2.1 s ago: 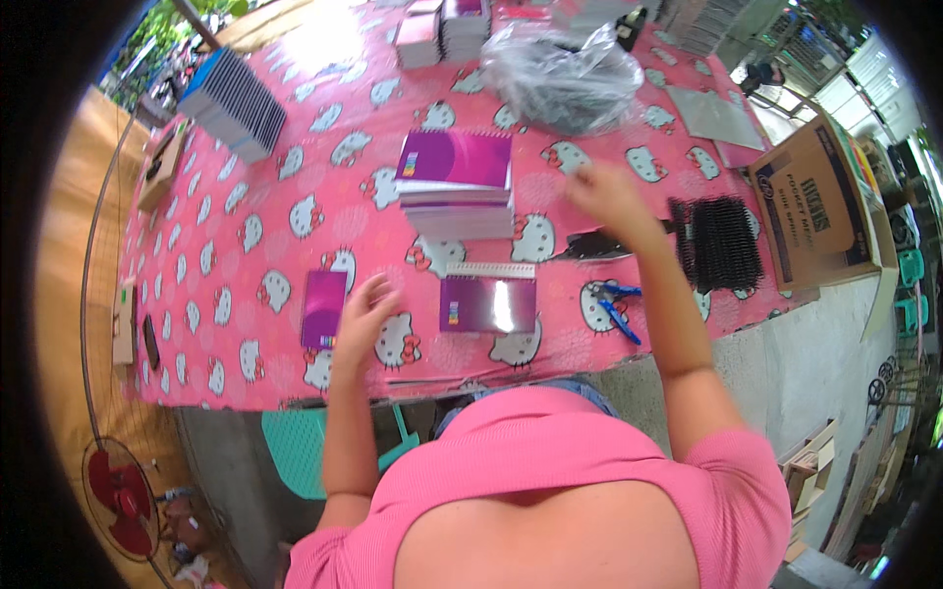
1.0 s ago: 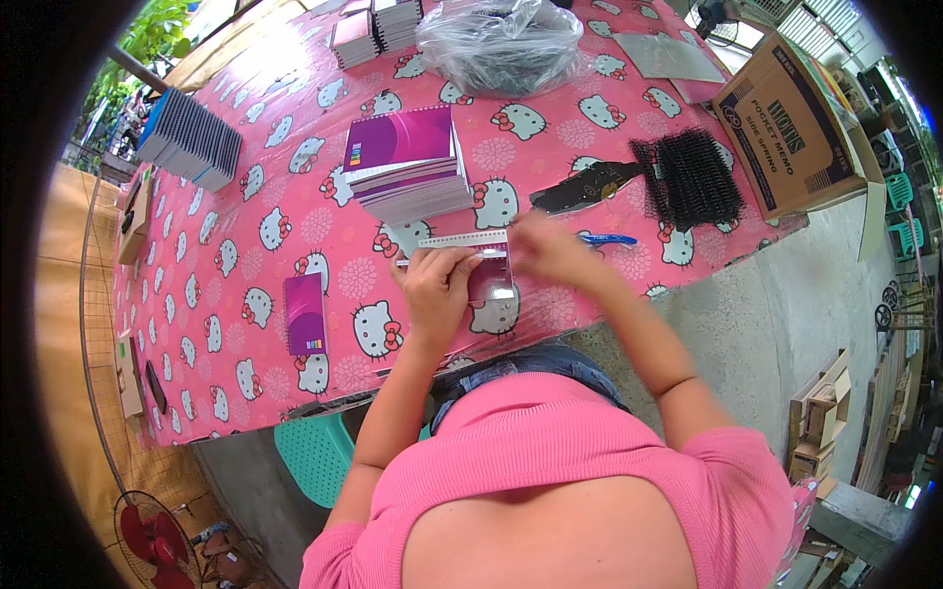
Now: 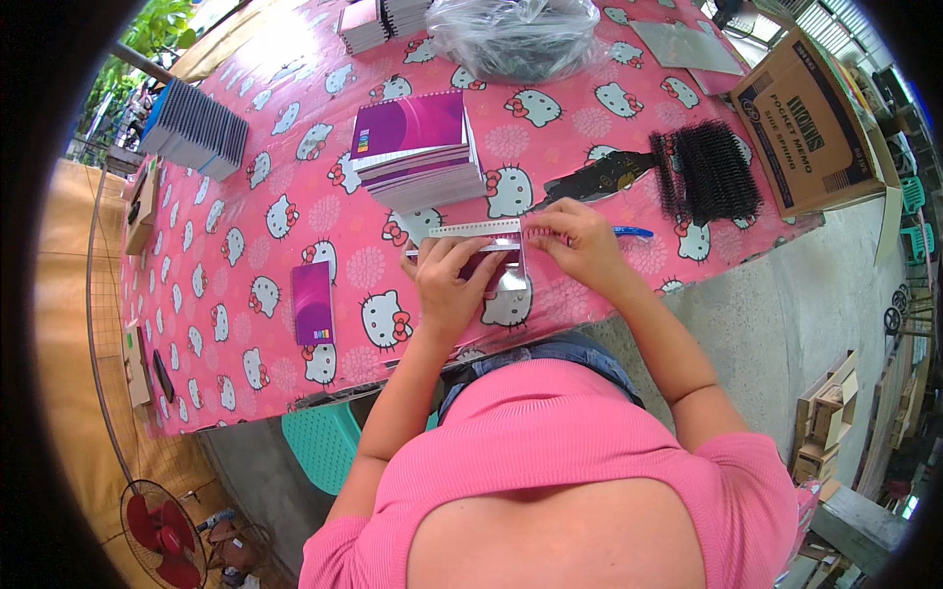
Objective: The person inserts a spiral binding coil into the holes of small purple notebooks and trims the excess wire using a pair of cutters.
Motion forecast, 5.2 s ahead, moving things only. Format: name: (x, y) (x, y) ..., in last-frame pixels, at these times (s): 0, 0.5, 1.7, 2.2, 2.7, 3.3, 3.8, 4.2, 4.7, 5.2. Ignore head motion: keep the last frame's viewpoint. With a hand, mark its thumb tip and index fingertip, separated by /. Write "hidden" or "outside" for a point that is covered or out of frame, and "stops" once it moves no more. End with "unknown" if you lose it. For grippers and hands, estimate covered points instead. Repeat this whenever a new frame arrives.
small purple notebook: (466, 252) (466, 253) (470, 255) (470, 250) (476, 252) (470, 262) (470, 261) (473, 261) (487, 236) (476, 250)
blue-handled wire cutters: (626, 234) (626, 234) (626, 234) (626, 234) (626, 234) (626, 234) (626, 234) (626, 234) (608, 249) (525, 284)
black spiral binding coil: (557, 236) (548, 239) (542, 250) (539, 236) (526, 241) (484, 252) (476, 249) (476, 253) (496, 232) (494, 231)
left hand: (497, 257)/(484, 242) (495, 256)/(485, 240) (502, 260)/(495, 242) (504, 261)/(494, 213) (504, 259)/(486, 195) (478, 263)/(468, 234) (463, 262)/(457, 235) (463, 265)/(457, 239) (469, 255)/(457, 235) (475, 268)/(458, 256)
right hand: (533, 245)/(533, 228) (517, 258)/(520, 237) (547, 254)/(553, 238) (523, 273)/(529, 252) (520, 275)/(524, 260) (501, 277)/(509, 260) (492, 276)/(499, 263) (485, 270)/(492, 249) (596, 264)/(605, 233) (512, 305)/(528, 260)

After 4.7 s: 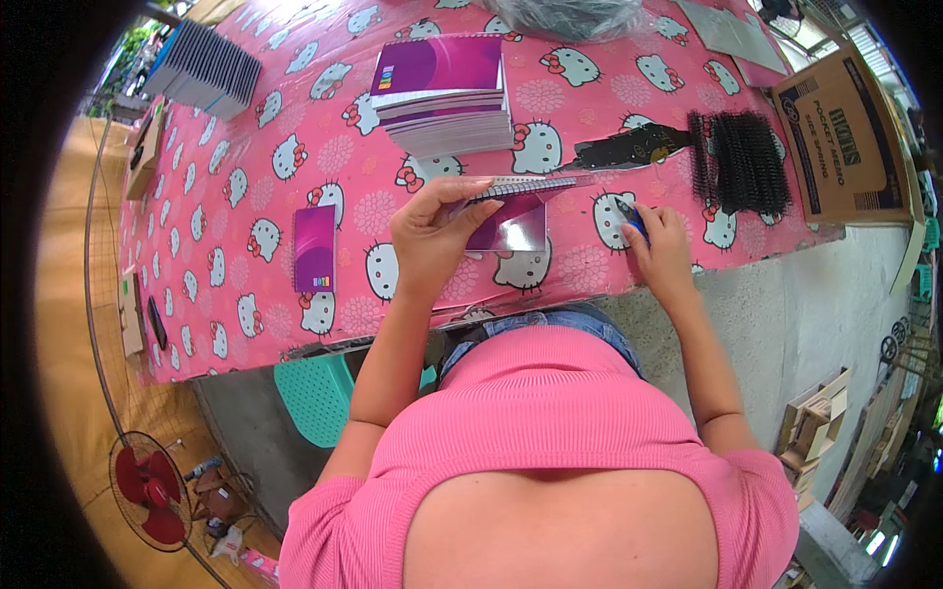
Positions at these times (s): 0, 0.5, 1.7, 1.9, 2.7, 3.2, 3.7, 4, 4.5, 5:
small purple notebook: (513, 190) (497, 203) (502, 222) (504, 224) (506, 225) (507, 225) (508, 226) (507, 225) (472, 227) (474, 228)
blue-handled wire cutters: (634, 221) (554, 247) (592, 192) (578, 190) (579, 195) (578, 193) (579, 199) (594, 207) (614, 218) (614, 218)
black spiral binding coil: (523, 187) (522, 185) (537, 224) (539, 227) (541, 228) (542, 229) (543, 230) (543, 229) (521, 228) (498, 228)
left hand: (491, 209)/(481, 186) (497, 223)/(482, 208) (533, 270)/(534, 226) (541, 252)/(538, 212) unknown
right hand: (619, 235)/(632, 205) (534, 268)/(556, 221) (592, 207)/(595, 184) (576, 207)/(578, 180) (568, 212)/(598, 192) (572, 209)/(582, 179) (562, 203)/(588, 189) (583, 221)/(604, 195) (571, 176)/(571, 157) outside

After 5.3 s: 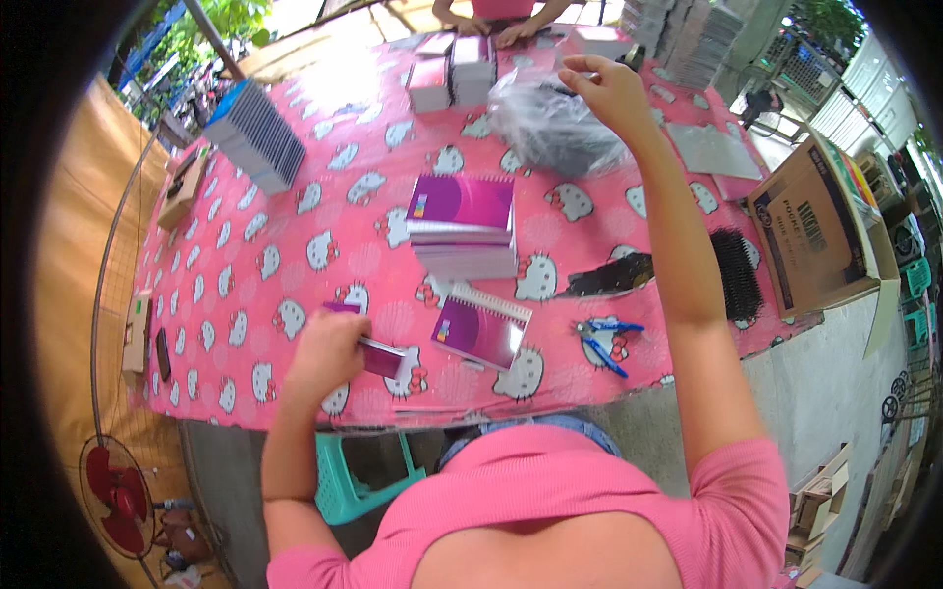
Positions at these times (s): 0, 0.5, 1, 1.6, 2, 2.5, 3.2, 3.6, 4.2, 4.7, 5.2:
small purple notebook: (480, 328) (483, 328) (486, 316) (460, 190) (462, 184) (463, 175) (464, 186) (466, 187) (463, 187) (459, 185) (467, 180)
black spiral binding coil: (376, 345) (374, 318) (374, 318) hidden hidden hidden hidden hidden hidden hidden hidden
black spiral binding coil: hidden hidden hidden hidden hidden (683, 273) (566, 175) (557, 179) (535, 177) (515, 172) (503, 169)
left hand: (357, 342)/(367, 335) (452, 321)/(439, 293) (457, 326)/(441, 290) (438, 184)/(427, 155) (480, 179)/(474, 164) (495, 170)/(488, 159) (510, 180)/(500, 170) (509, 180)/(500, 168) (501, 183)/(494, 166) (503, 186)/(494, 170) (503, 187)/(488, 157)
right hand: (566, 70)/(575, 60) (503, 342)/(522, 310) (506, 330)/(513, 303) (486, 191)/(500, 174) (593, 210)/(616, 190) (686, 244)/(693, 244) (540, 181)/(538, 161) (529, 182)/(529, 177) (514, 171)/(527, 163) (516, 160)/(532, 166) (505, 200)/(521, 176)

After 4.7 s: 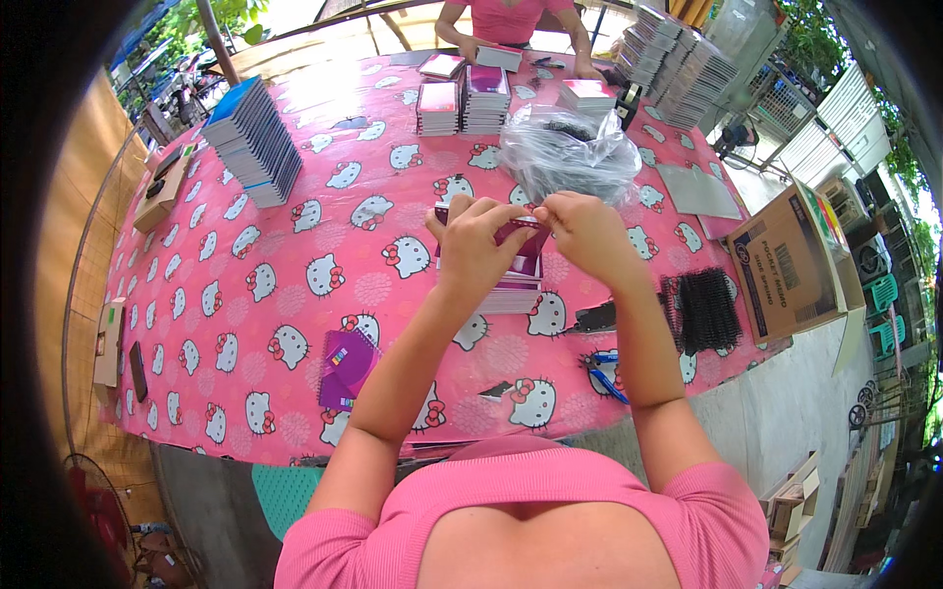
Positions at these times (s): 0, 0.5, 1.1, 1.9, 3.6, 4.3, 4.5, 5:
small purple notebook: (488, 228) (496, 223) (489, 241) (490, 236) (504, 242) stops
blue-handled wire cutters: (603, 370) (603, 370) (603, 370) (603, 370) (559, 311) (592, 275) (581, 238) (578, 239)
black spiral binding coil: (542, 219) (530, 215) (508, 218) (486, 210) (526, 247) (536, 251) stops
left hand: (528, 231)/(519, 215) (527, 232)/(513, 201) (507, 226)/(497, 168) (474, 217)/(460, 188) (514, 275)/(504, 259) (530, 291)/(538, 263) (536, 257)/(540, 235) (533, 257)/(541, 237)
right hand: (545, 208)/(557, 214) (534, 247)/(545, 222) (517, 252)/(534, 224) (492, 244)/(517, 211) (550, 323)/(563, 290) (582, 285)/(583, 269) (574, 248)/(582, 223) (574, 252)/(581, 224)

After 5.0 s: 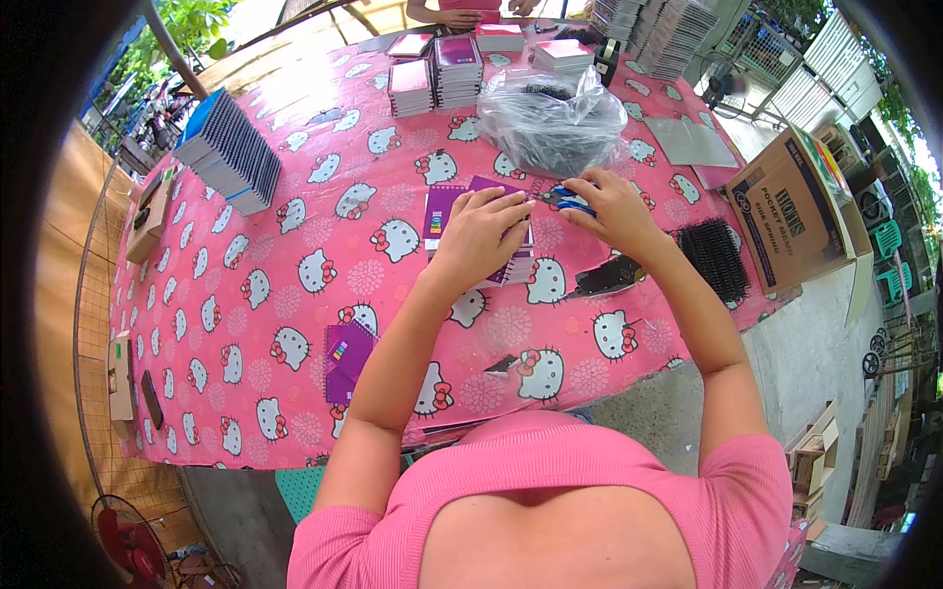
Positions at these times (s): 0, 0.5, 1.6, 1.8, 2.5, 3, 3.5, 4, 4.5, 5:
small purple notebook: (492, 214) (494, 213) (493, 214) (496, 214) (492, 209) (451, 203) (361, 365) (361, 365) (354, 368) (354, 368)
small purple notebook: (443, 208) (443, 208) (443, 208) (443, 208) (443, 208) (443, 208) (443, 208) (443, 208) (443, 208) (464, 250)
stack of unbound purple notebooks: (485, 255) (485, 255) (485, 255) (485, 255) (485, 255) (485, 255) (485, 255) (485, 255) (485, 255) (478, 279)
blue-handled wire cutters: (569, 200) (582, 206) (569, 193) (569, 197) (572, 245) stops
black spiral binding coil: (525, 218) (527, 217) (525, 218) (529, 218) hidden hidden (387, 345) (384, 357) stops
left hand: (523, 224)/(530, 202) (523, 224)/(530, 203) (523, 223)/(530, 203) (525, 222)/(533, 202) (530, 260)/(538, 202) (491, 234)/(516, 191) (344, 369)/(311, 351) (350, 361)/(323, 352) (407, 239)/(430, 252) (424, 251)/(450, 249)
right hand: (567, 214)/(571, 184) (572, 220)/(593, 204) (569, 204)/(582, 177) (564, 207)/(583, 193) (506, 180)/(500, 166) (508, 63)/(506, 58) (505, 265)/(499, 255) (404, 408)/(380, 366) (567, 199)/(529, 222) (541, 224)/(500, 246)

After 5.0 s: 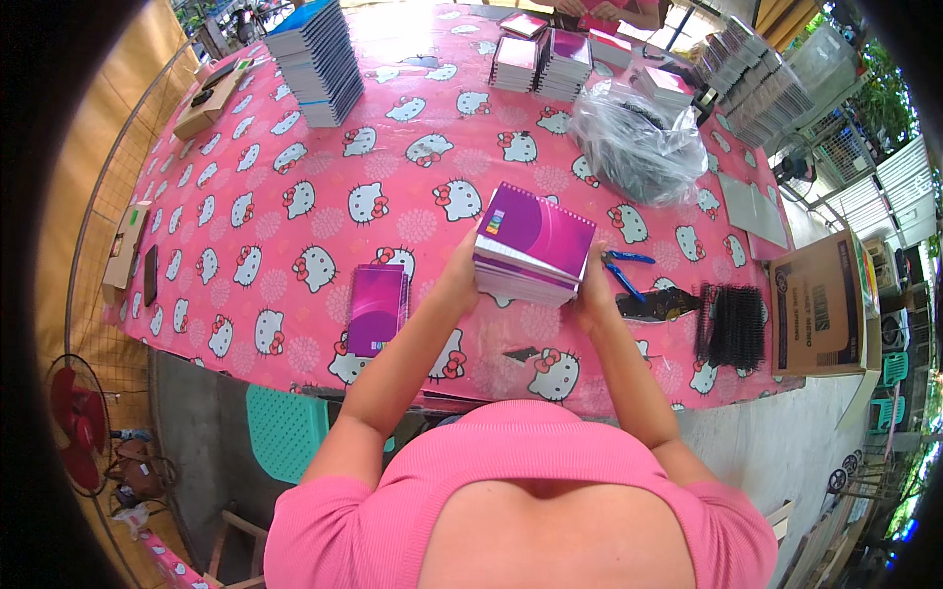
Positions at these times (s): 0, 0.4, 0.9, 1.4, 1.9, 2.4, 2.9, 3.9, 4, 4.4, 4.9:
small purple notebook: (538, 231) (528, 278) (590, 278) (550, 286) (567, 287) (574, 297) (575, 304) (558, 302) stops
stack of unbound purple notebooks: (528, 265) (522, 306) (550, 319) stops
black spiral binding coil: hidden hidden hidden hidden (684, 310) (652, 275) (620, 289) (598, 282) (593, 282) (587, 283) (580, 280)
left hand: (485, 220)/(508, 227) (467, 265)/(496, 269) (433, 240)/(418, 213) (543, 274)/(549, 231) (565, 279)/(560, 263) (568, 280)/(561, 264) (570, 287)/(563, 270) (566, 288)/(563, 271) (566, 287)/(563, 271) (568, 290)/(566, 273) (571, 289)/(573, 235)
right hand: (604, 234)/(555, 242) (601, 271)/(559, 283) (591, 285)/(607, 268) (545, 297)/(565, 270) (681, 294)/(691, 294) (642, 279)/(647, 264) (602, 296)/(595, 282) (583, 289)/(599, 270) (583, 289)/(597, 272) (585, 279)/(600, 286) (589, 320)/(593, 287)

